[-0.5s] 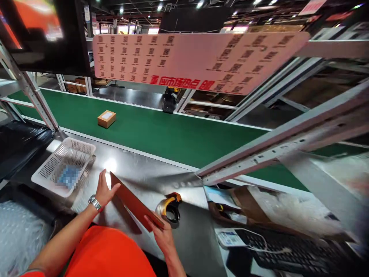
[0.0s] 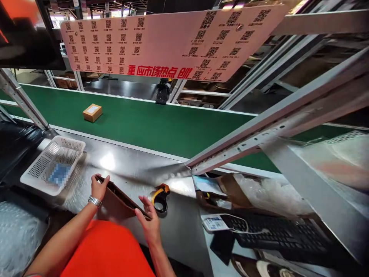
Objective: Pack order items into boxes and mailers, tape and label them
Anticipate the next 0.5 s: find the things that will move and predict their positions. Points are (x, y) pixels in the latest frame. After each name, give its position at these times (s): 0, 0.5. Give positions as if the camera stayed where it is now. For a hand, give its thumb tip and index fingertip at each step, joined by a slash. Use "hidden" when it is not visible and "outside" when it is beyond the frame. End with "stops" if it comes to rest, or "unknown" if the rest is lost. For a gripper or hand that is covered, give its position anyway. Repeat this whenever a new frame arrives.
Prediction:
left hand: (107, 176)/(99, 176) (113, 184)/(109, 171)
right hand: (136, 208)/(140, 198) (129, 203)/(138, 181)

